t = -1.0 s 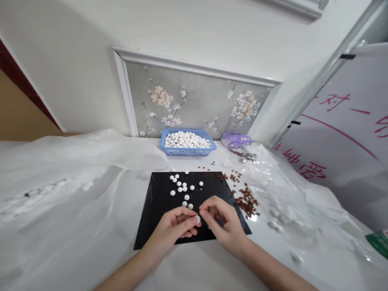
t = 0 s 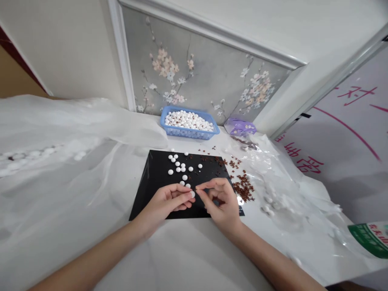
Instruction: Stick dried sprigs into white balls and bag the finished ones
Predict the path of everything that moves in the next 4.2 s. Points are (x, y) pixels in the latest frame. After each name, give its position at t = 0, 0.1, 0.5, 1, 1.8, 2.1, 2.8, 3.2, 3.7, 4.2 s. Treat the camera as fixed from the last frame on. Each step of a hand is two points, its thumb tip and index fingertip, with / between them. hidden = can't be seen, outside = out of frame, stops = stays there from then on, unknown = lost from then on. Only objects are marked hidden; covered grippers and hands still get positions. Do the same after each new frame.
white ball: (192, 194) (193, 194) (192, 195) (190, 193) (184, 183) (180, 183) (171, 183) stops
white ball: (170, 171) (170, 171) (170, 171) (170, 171) (170, 171) (170, 171) (170, 175) (170, 173) (184, 184) (190, 191)
small brown dried sprig: hidden hidden hidden hidden hidden hidden hidden (241, 177) (225, 164) (195, 189)
left hand: (195, 193)/(193, 194) (194, 193)/(194, 194) (193, 192)/(192, 197) (192, 191)/(192, 196) (187, 185)/(183, 189) (172, 177)/(169, 178) (169, 178)/(172, 176) (171, 175)/(170, 175) (188, 187)/(185, 183) (192, 194)/(192, 191)
right hand: (200, 192)/(208, 188) (200, 193)/(207, 190) (199, 197)/(204, 197) (195, 200)/(206, 201) (214, 178)/(217, 181) (220, 174)/(220, 173) (243, 177)/(237, 173) (245, 178)/(243, 181) (226, 163)/(227, 167) (198, 189)/(198, 195)

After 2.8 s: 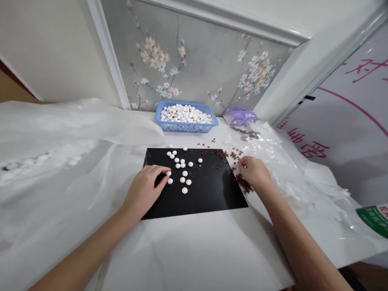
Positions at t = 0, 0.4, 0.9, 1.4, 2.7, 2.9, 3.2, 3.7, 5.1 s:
white ball: (169, 173) (168, 170) (183, 181) (190, 188) (189, 192) (189, 188) (175, 177) (179, 182) (179, 182)
white ball: (200, 160) (200, 160) (200, 160) (200, 160) (200, 160) (200, 160) (201, 162) (202, 165) (184, 179)
small brown dried sprig: hidden (242, 168) (224, 157) (194, 186) (191, 190) hidden hidden hidden hidden
left hand: (168, 176)/(171, 173) (169, 173)/(168, 172) (187, 184)/(184, 180) (192, 191)/(191, 187) (191, 196)/(189, 194) (187, 189)/(184, 189) (175, 179)/(173, 176) (175, 177)/(176, 169) (185, 182)/(184, 178)
right hand: (244, 168)/(239, 165) (246, 169)/(244, 172) (225, 156)/(227, 159) (198, 185)/(198, 191) (193, 190)/(198, 194) (200, 181)/(199, 184) (203, 168)/(198, 157) (205, 167)/(203, 165) (238, 158)/(238, 160)

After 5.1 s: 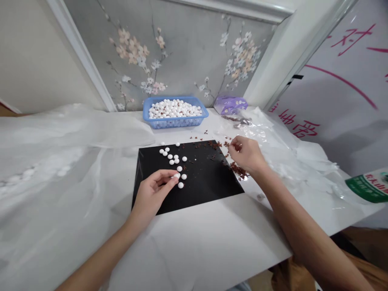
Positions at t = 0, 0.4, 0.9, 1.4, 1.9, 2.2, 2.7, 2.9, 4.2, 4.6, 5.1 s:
white ball: (162, 179) (162, 179) (162, 179) (162, 179) (162, 179) (162, 179) (162, 179) (165, 174) (181, 181) (184, 183) (184, 184)
white ball: (177, 175) (183, 182) (184, 185) (184, 187) (184, 189) (184, 190) (172, 176) hidden hidden hidden hidden
small brown dried sprig: (229, 145) (193, 178) (187, 183) (188, 185) (187, 187) hidden hidden hidden hidden hidden hidden
left hand: (178, 178)/(177, 174) (185, 186)/(183, 178) (185, 189)/(184, 185) (186, 191)/(185, 186) (186, 192)/(186, 190) (186, 193)/(186, 192) (173, 181)/(173, 179) (166, 175)/(166, 173) (183, 184)/(182, 178) (186, 187)/(186, 183) (185, 189)/(183, 186)
right hand: (230, 147)/(229, 149) (194, 175)/(198, 180) (188, 182)/(193, 187) (186, 186)/(195, 187) (186, 187)/(195, 189) (186, 191)/(194, 191) (211, 164)/(214, 166) (232, 161)/(234, 160) (192, 179)/(195, 181) (189, 181)/(193, 186) (188, 182)/(191, 187)

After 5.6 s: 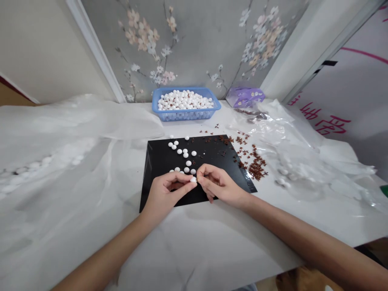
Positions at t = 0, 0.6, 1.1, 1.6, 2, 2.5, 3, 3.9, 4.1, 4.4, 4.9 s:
white ball: (193, 179) (193, 181) (188, 173) (183, 163) hidden hidden hidden hidden hidden hidden hidden
white ball: hidden hidden hidden hidden hidden (190, 147) (203, 156) (207, 160) stops
small brown dried sprig: hidden hidden hidden hidden (235, 158) (212, 153) (212, 151) (212, 160) hidden hidden hidden
left hand: (194, 185)/(193, 182) (194, 186)/(192, 182) (187, 175)/(186, 174) (177, 167)/(178, 160) (176, 159)/(181, 154) (192, 151)/(189, 145) (206, 161)/(201, 156) (207, 164)/(205, 162) stops
right hand: (198, 178)/(201, 182) (196, 179)/(201, 181) (214, 167)/(225, 165) (250, 164)/(252, 167) (238, 159)/(242, 160) (215, 157)/(212, 158) (216, 154)/(209, 152) (214, 167)/(212, 159) (213, 168)/(212, 161) (212, 167)/(214, 164) (213, 168)/(214, 169)

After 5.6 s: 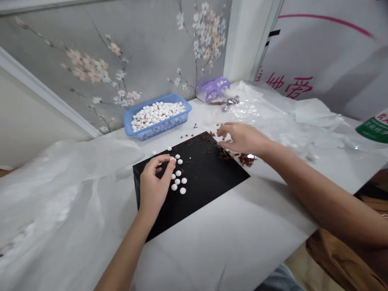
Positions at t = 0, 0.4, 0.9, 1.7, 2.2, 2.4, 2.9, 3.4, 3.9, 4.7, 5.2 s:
white ball: hidden hidden (172, 164) (193, 172) (189, 170) (190, 171) (189, 169) (189, 170) (191, 171) (184, 165) hidden
small brown dried sprig: hidden hidden hidden (202, 149) (194, 168) (194, 169) (193, 165) (193, 167) (193, 169) hidden hidden
left hand: (174, 163)/(173, 161) (169, 172)/(170, 169) (172, 167)/(171, 166) (193, 176)/(191, 175) (190, 175)/(187, 171) (192, 176)/(189, 170) (190, 173)/(188, 166) (191, 174)/(189, 169) (192, 176)/(191, 171) (184, 169)/(185, 166) (157, 171)/(155, 171)
right hand: (219, 145)/(218, 139) (230, 145)/(226, 146) (222, 148)/(221, 147) (207, 151)/(201, 151) (197, 171)/(194, 169) (196, 174)/(196, 172) (195, 163)/(196, 168) (194, 168)/(195, 168) (194, 168)/(194, 170) (196, 160)/(202, 161) (230, 143)/(230, 143)

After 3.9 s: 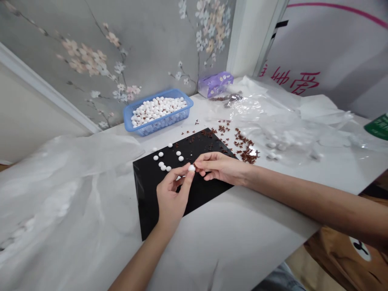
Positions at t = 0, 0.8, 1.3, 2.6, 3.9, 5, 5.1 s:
white ball: (192, 168) (185, 162) hidden hidden hidden hidden hidden
white ball: hidden hidden (155, 168) (198, 172) (194, 174) hidden hidden
left hand: (193, 173)/(192, 168) (185, 166)/(185, 163) (157, 168)/(155, 168) (195, 171)/(197, 171) (193, 171)/(195, 176) (154, 164)/(154, 163) (157, 160)/(161, 156)
right hand: (196, 165)/(196, 167) (198, 157)/(203, 158) (232, 140)/(232, 139) (201, 165)/(200, 168) (198, 178)/(196, 176) (225, 149)/(220, 153) (224, 149)/(220, 154)

